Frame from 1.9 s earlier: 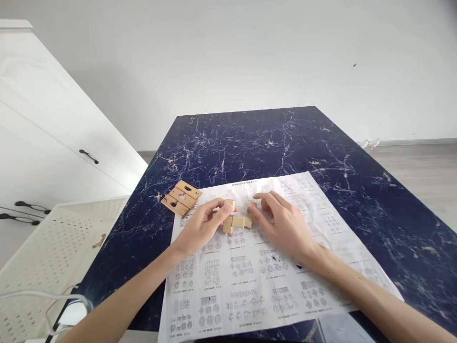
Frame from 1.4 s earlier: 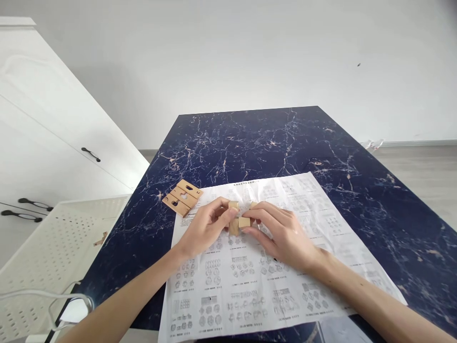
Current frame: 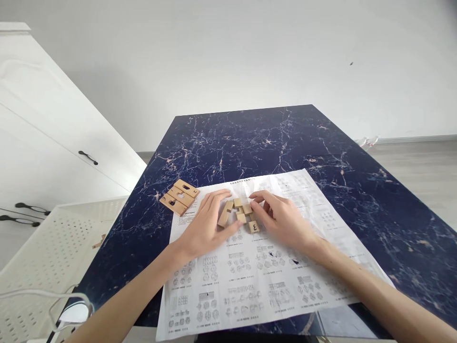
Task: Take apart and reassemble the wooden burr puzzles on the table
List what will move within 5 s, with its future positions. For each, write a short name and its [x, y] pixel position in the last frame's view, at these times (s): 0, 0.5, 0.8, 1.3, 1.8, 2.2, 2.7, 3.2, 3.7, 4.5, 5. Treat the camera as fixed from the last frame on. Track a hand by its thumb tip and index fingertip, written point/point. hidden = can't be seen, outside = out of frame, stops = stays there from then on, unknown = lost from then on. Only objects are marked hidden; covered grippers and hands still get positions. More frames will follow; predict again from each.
light wooden block with a square notch: [225, 214] [227, 220] [226, 222] [221, 222] [175, 239] [160, 223] [162, 228] [159, 239] [161, 237] [159, 237] [161, 239]
light wooden block with a wide notch: [240, 211] [234, 213] [233, 211] [225, 217] [181, 237] [166, 220] [167, 223] [165, 231] stops
light wooden block with a rounded neck: [251, 219] [244, 224] [245, 227] [229, 218] [186, 234] [172, 217] [173, 219] stops
left hand: [241, 222]/[235, 195] [249, 243]/[241, 201] [244, 241]/[240, 202] [246, 236]/[241, 204] [208, 244]/[191, 218] [190, 219]/[166, 209] [187, 223]/[161, 208] [182, 241]/[157, 223] [179, 240]/[158, 223] [177, 242]/[155, 225] [179, 245]/[152, 226]
right hand: [253, 203]/[250, 202] [243, 232]/[235, 213] [244, 240]/[235, 211] [249, 226]/[237, 204] [250, 218]/[242, 210] [250, 216]/[242, 214] [250, 218]/[242, 216] [251, 221]/[245, 217] [330, 279]/[315, 255] [343, 272]/[329, 251] [342, 271]/[332, 253]

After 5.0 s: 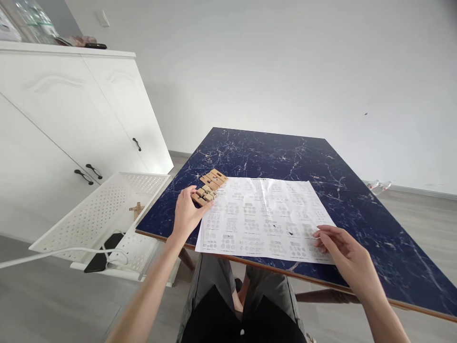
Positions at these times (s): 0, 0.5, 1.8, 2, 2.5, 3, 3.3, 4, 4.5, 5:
light wooden block with a square notch: [199, 199] [200, 202] [199, 200] [199, 199] [201, 197] [208, 195] stops
light wooden block with a wide notch: [204, 195] [204, 196] [202, 193] [202, 193] [205, 191] [212, 189] stops
left hand: [212, 202]/[197, 187] [213, 207]/[198, 188] [210, 207]/[198, 187] [209, 206]/[197, 187] [208, 204]/[197, 188] [212, 203]/[197, 186] [217, 183]/[206, 170] [218, 181]/[212, 168] [215, 179]/[218, 172] [215, 182]/[224, 178]
right hand: [321, 234]/[318, 231] [322, 234]/[324, 231] [327, 230]/[330, 231] [327, 231]/[329, 231] [325, 230]/[328, 232] [326, 229]/[327, 231] [327, 229]/[325, 231] [330, 228]/[325, 230] [331, 226]/[326, 229] [328, 230]/[324, 232]

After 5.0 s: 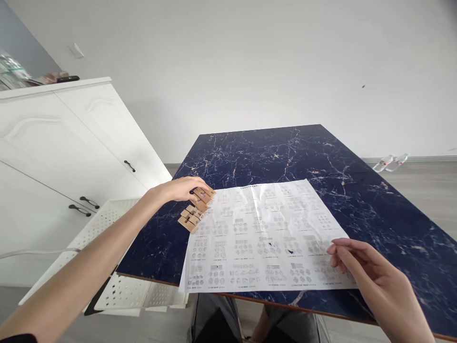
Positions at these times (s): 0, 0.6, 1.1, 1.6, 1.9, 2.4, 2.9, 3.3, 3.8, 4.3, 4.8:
flat wooden plate with a closed slot: [207, 191] [206, 190] [213, 191] [236, 198] [251, 208] [259, 221] [254, 220] stops
flat wooden plate with a wide side opening: [203, 196] [201, 196] [207, 197] [230, 204] [245, 215] [256, 225] stops
flat wooden plate with a narrow side opening: [199, 204] [198, 203] [207, 204] [231, 213] [247, 225] [257, 230] [254, 230] [254, 228] stops
left hand: [201, 201]/[211, 194] [192, 205]/[209, 190] [205, 207]/[217, 192] [228, 217]/[239, 200] [245, 230]/[254, 210] [260, 234]/[264, 220] [260, 238]/[254, 226] [259, 235]/[253, 224] [256, 230]/[253, 223] [255, 228]/[256, 222] [253, 228]/[256, 220]

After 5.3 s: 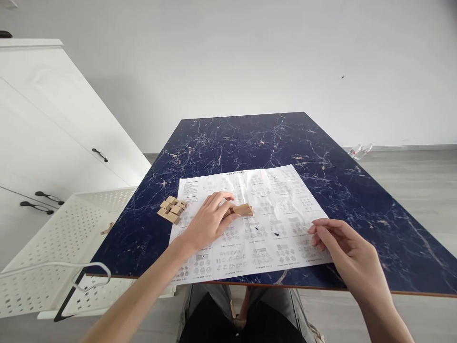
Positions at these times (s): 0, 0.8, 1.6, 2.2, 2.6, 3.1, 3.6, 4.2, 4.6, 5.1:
light wooden block with a wide notch: [172, 208] [172, 208] [172, 208] [172, 208] [172, 208] [172, 208] [176, 216] [174, 208] [189, 210] [193, 213]
light wooden block with a rounded neck: [178, 202] [178, 202] [178, 202] [178, 202] [178, 202] [178, 202] [180, 209] [178, 204] [192, 204] [203, 204]
flat wooden plate with a closed slot: [239, 208] [237, 204] [238, 208] [236, 213] [240, 216] [247, 211] [263, 201] [265, 199] [274, 198] [274, 203]
flat wooden plate with a wide side opening: [240, 211] [239, 206] [239, 212] [238, 213] [240, 215] [245, 210] [256, 203] [258, 199] [262, 201] [262, 209]
flat wooden plate with a narrow side opening: [241, 213] [238, 209] [237, 217] [235, 219] [238, 224] [242, 219] [252, 209] [241, 220] stops
left hand: [238, 216]/[236, 214] [237, 213]/[233, 209] [239, 220]/[244, 208] [235, 224]/[232, 216] [239, 228]/[235, 216] [234, 220]/[232, 215] [191, 216]/[188, 205] [186, 209]/[175, 195] [199, 214]/[191, 194] [209, 216]/[201, 194]
right hand: [318, 227]/[314, 228] [316, 228]/[312, 229] [316, 228]/[312, 228] [299, 230]/[296, 227] [250, 226]/[243, 218] [249, 220]/[251, 215] [258, 211]/[266, 207] [264, 199]/[270, 204] [265, 197]/[270, 204] [264, 202]/[269, 205]

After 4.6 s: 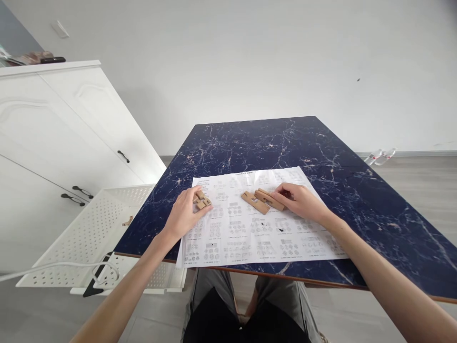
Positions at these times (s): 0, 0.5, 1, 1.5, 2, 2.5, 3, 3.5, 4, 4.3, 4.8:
light wooden block with a rounded neck: [204, 198] [213, 199] [229, 204] [228, 212] [228, 212] [232, 216] [221, 204] [211, 193] stops
flat wooden plate with a closed slot: [280, 195] [280, 200] [267, 202] [270, 194] [224, 222] [267, 193] [269, 179] [274, 172] [274, 170] [278, 162] [277, 162]
flat wooden plate with a wide side opening: [270, 200] [270, 208] [266, 215] [272, 216] stops
flat wooden plate with a narrow side opening: [255, 203] [255, 203] [255, 203] [255, 203] [255, 203] [255, 203] [255, 203] [275, 208] [262, 193] [276, 167] [265, 161]
left hand: [210, 207]/[204, 189] [219, 210]/[213, 190] [233, 214]/[229, 196] [238, 225]/[226, 199] [224, 220]/[227, 226] [234, 223]/[233, 213] [238, 211]/[242, 201] [273, 209]/[256, 204] [264, 205]/[242, 202] [267, 170]/[257, 186] [268, 178]/[268, 181]
right hand: [271, 193]/[276, 201] [270, 198]/[275, 202] [267, 205]/[272, 204] [268, 193]/[271, 202] [229, 219]/[238, 231] [275, 192]/[276, 204] [276, 176]/[276, 186] [283, 169]/[279, 180] [283, 167]/[278, 177] [287, 163]/[281, 172] [283, 164]/[279, 167]

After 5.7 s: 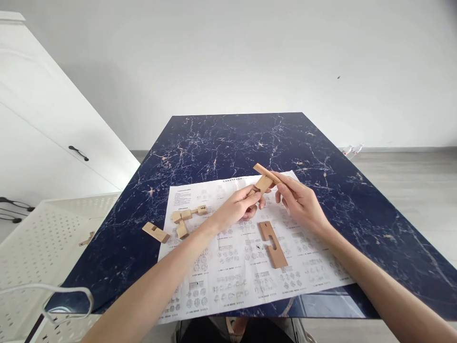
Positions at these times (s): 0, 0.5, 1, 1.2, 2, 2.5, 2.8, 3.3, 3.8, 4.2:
flat wooden plate with a closed slot: [268, 174] [264, 179] [266, 181] [263, 185] [265, 180] [264, 185] [264, 184] [261, 188] stops
left hand: [264, 193]/[267, 200] [265, 194]/[264, 204] [264, 196]/[264, 205] [263, 198]/[268, 204] [267, 190]/[261, 201] [265, 193]/[260, 205] [265, 193]/[262, 204] [263, 192]/[258, 204] stops
right hand: [279, 185]/[267, 174] [277, 192]/[265, 176] [279, 196]/[266, 178] [278, 199]/[266, 180] [281, 192]/[266, 176] [280, 198]/[268, 180] [279, 199]/[268, 180] [277, 201]/[262, 183] stops

